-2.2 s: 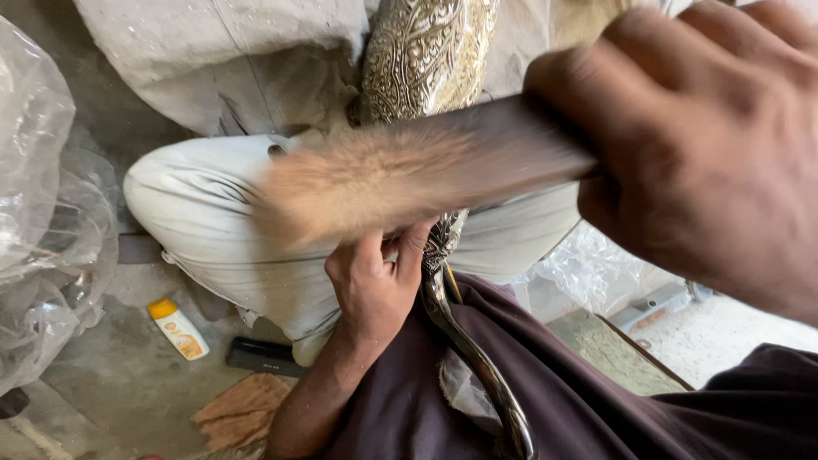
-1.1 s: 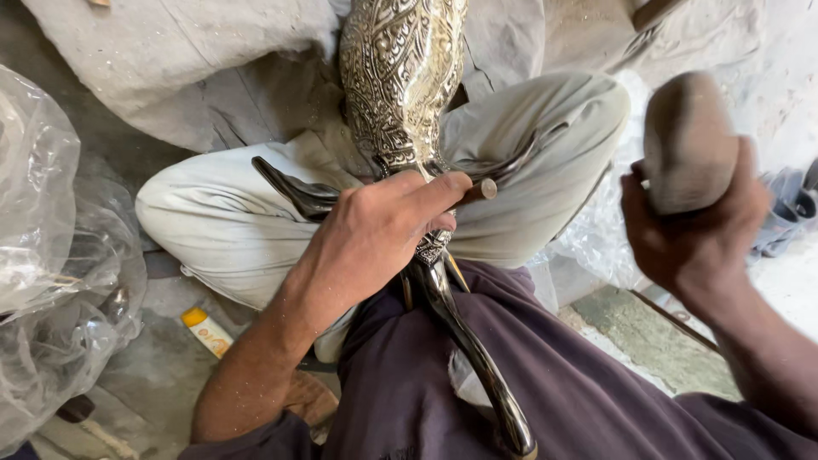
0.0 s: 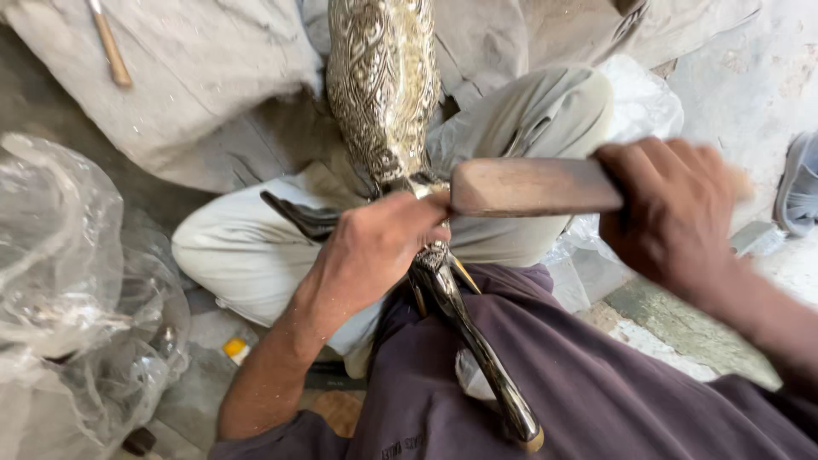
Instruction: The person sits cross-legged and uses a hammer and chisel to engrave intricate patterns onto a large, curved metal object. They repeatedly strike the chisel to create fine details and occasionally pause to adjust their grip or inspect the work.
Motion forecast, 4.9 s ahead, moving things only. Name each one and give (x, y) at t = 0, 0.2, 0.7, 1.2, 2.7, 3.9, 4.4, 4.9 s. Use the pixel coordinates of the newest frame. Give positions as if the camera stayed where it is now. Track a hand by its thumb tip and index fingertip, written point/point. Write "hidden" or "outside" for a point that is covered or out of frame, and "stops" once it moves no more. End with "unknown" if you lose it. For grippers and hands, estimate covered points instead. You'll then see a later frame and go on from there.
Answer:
flat wooden mallet stick: (569, 187) (566, 229) (601, 217) (622, 162) (586, 98) (290, 92) (355, 168) (310, 240)
small chisel: (441, 204) (463, 224) (461, 216) (444, 206) (315, 230) (342, 212) (349, 238) hidden
left hand: (447, 232)/(451, 204) (446, 232)/(473, 213) (448, 239)/(477, 203) (425, 228)/(439, 195) (345, 227)/(310, 208) (369, 212)/(351, 206) (370, 232)/(352, 223) (398, 220)/(395, 217)
right hand: (603, 166)/(595, 153) (598, 243)/(600, 214) (591, 227)/(611, 211) (581, 200)/(585, 172) (563, 169)/(584, 127) (371, 97)/(297, 77) (420, 99)/(339, 95) (319, 176)/(297, 159)

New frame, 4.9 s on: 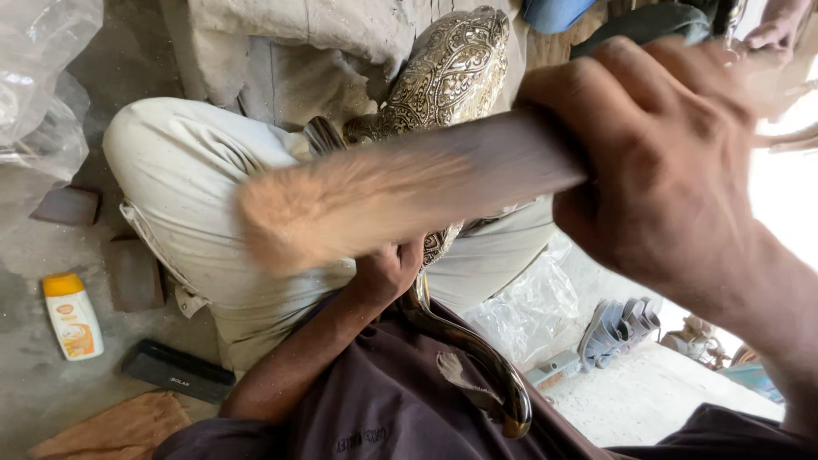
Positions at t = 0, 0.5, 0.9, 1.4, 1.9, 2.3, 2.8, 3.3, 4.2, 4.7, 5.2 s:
flat wooden mallet stick: (454, 175) (511, 180) (509, 181) (577, 163) (535, 149) (540, 156) (533, 164) (531, 170) (540, 183) (567, 185) (552, 207)
small chisel: hidden hidden hidden (416, 197) (415, 202) (420, 211) hidden hidden hidden (356, 223) (391, 246)
left hand: (417, 222)/(418, 218) (418, 218)/(406, 200) (427, 222)/(414, 208) (441, 207)/(432, 188) (442, 212)/(431, 202) (444, 215)/(433, 198) (443, 218)/(435, 201) (442, 220)/(436, 199) (431, 222)/(420, 200) (379, 230)/(361, 211) (415, 247)/(395, 230)
right hand: (530, 126)/(535, 101) (565, 164)/(591, 162) (558, 157)/(564, 155) (645, 170)/(654, 141) (591, 148)/(579, 114) (604, 141)/(582, 112) (589, 151)/(575, 126) (590, 161)/(579, 127) (607, 168)/(594, 140) (554, 230)/(580, 217) (523, 250)/(529, 241)

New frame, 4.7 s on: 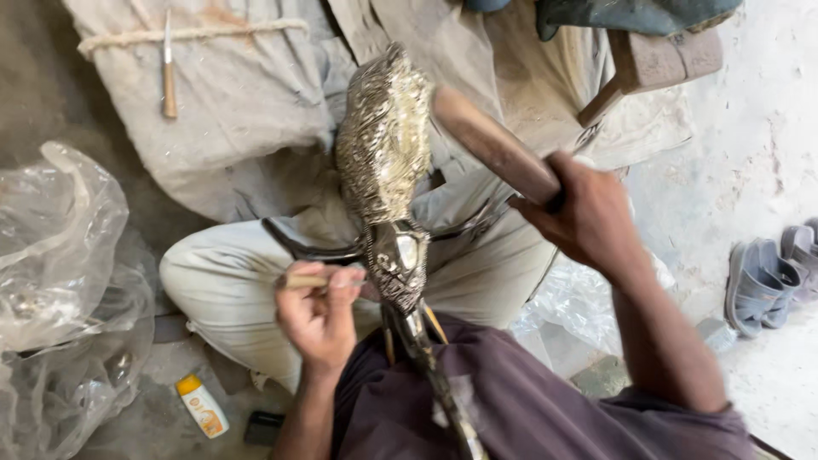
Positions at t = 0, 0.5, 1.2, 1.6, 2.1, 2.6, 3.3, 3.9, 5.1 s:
flat wooden mallet stick: (509, 156) (539, 170) (543, 177) (542, 174) (570, 171) (556, 165) (474, 179) (353, 227) (349, 229)
small chisel: (320, 281) (343, 291) (337, 300) (276, 308) (223, 314) (294, 290) (355, 274) hidden hidden
left hand: (341, 279)/(322, 270) (369, 282)/(344, 276) (363, 292)/(339, 283) (304, 302)/(282, 293) (245, 311)/(231, 301) (316, 293)/(299, 273) (381, 262)/(366, 257) (381, 261)/(374, 249) (382, 270)/(369, 258)
right hand: (516, 204)/(541, 178) (527, 224)/(535, 212) (529, 216)/(534, 207) (522, 210)/(530, 202) (536, 203)/(549, 201) (524, 204)/(539, 203) (520, 170)/(496, 132) (407, 190)/(358, 158) (427, 209)/(378, 170)

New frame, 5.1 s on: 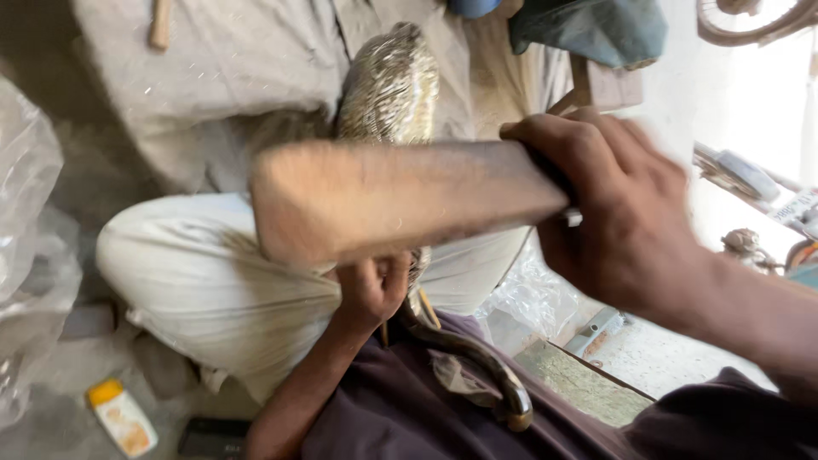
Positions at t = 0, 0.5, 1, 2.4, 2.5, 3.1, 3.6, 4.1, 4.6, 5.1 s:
flat wooden mallet stick: (441, 195) (533, 198) (630, 230) (520, 152) (511, 146) (503, 146) (467, 161) (502, 119) (510, 130) (501, 139)
small chisel: hidden hidden hidden (461, 181) (459, 179) (458, 180) (450, 184) (446, 173) (449, 186) (454, 192)
left hand: (403, 247)/(390, 235) (366, 249)/(361, 245) (317, 285)/(288, 273) (471, 200)/(461, 183) (469, 200)/(460, 182) (466, 202)/(459, 175) (461, 202)/(452, 182) (455, 197)/(453, 171) (463, 204)/(455, 178) (467, 210)/(459, 189)
right hand: (523, 182)/(498, 137) (496, 204)/(522, 170) (559, 241)/(583, 205) (538, 187)/(545, 158) (534, 188)/(540, 159) (518, 190)/(518, 169) (511, 178)/(510, 156) (508, 184)/(513, 162) (509, 187)/(528, 159) (526, 186)/(531, 155)

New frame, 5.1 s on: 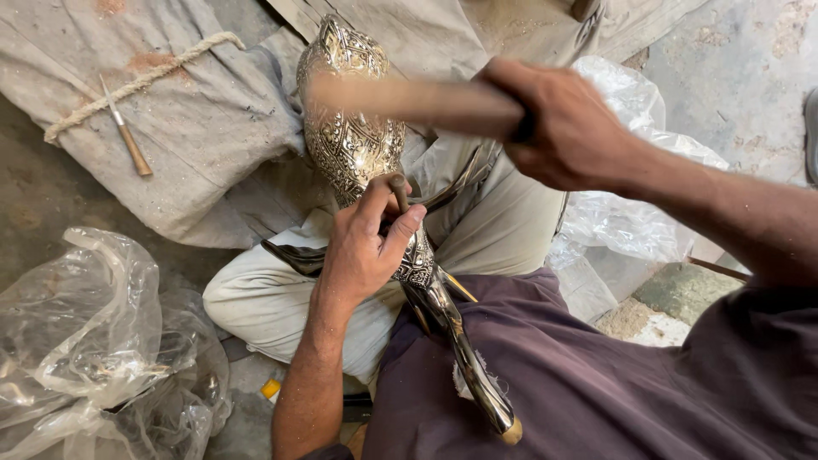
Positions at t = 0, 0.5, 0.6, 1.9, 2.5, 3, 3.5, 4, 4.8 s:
flat wooden mallet stick: (441, 105) (484, 67) (438, 138) (439, 143) (454, 170) (468, 104) (436, 178) (451, 153) (454, 154)
small chisel: (400, 195) (403, 194) (402, 195) (410, 204) (411, 207) (411, 209) (407, 221) (407, 211) (403, 213)
left hand: (421, 208)/(406, 188) (420, 210)/(408, 188) (422, 212)/(410, 195) (425, 216)/(417, 193) (423, 220)/(415, 188) (425, 225)/(418, 197) (422, 229)/(417, 202) (417, 232)/(413, 199) (413, 232)/(411, 198)
right hand: (496, 141)/(485, 104) (493, 152)/(476, 118) (495, 151)/(472, 114) (499, 157)/(483, 127) (507, 155)/(490, 124) (505, 167)/(492, 147) (489, 167)/(483, 149) (488, 179)/(483, 157) (482, 181)/(478, 157)

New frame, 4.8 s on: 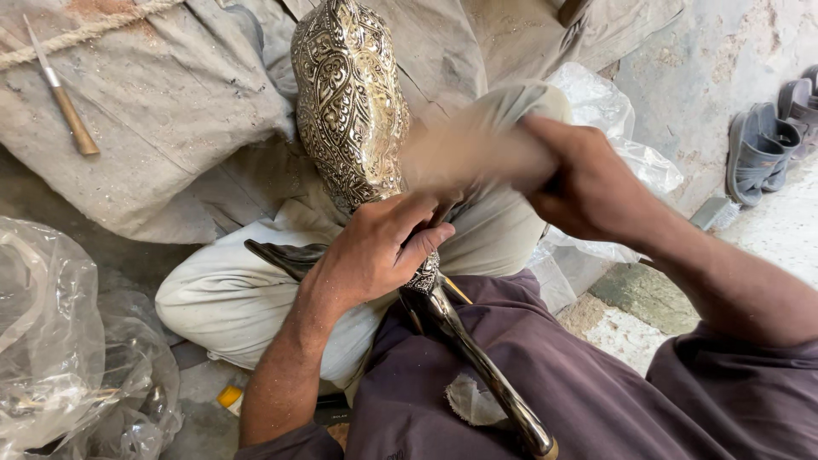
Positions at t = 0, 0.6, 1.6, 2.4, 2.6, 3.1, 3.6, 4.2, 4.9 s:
flat wooden mallet stick: (492, 153) (526, 118) (534, 136) (547, 161) (545, 158) (586, 129) (562, 155) (559, 176) (576, 198)
small chisel: (440, 213) (441, 207) (423, 207) (431, 218) (430, 220) (434, 218) (432, 221) (434, 226) (435, 230)
left hand: (451, 235)/(449, 198) (450, 235)/(451, 201) (449, 224)/(444, 191) (452, 232)/(444, 201) (453, 232)/(445, 202) (453, 231)/(446, 202) (450, 236)/(442, 212) (450, 240)/(443, 212) (449, 239)/(438, 220)
right hand: (519, 184)/(518, 159) (517, 183)/(520, 154) (576, 185)/(574, 142) (623, 184)/(619, 109) (619, 186)/(619, 98) (624, 184)/(606, 104) (632, 184)/(592, 125) (638, 217)/(604, 156) (630, 198)/(608, 150)

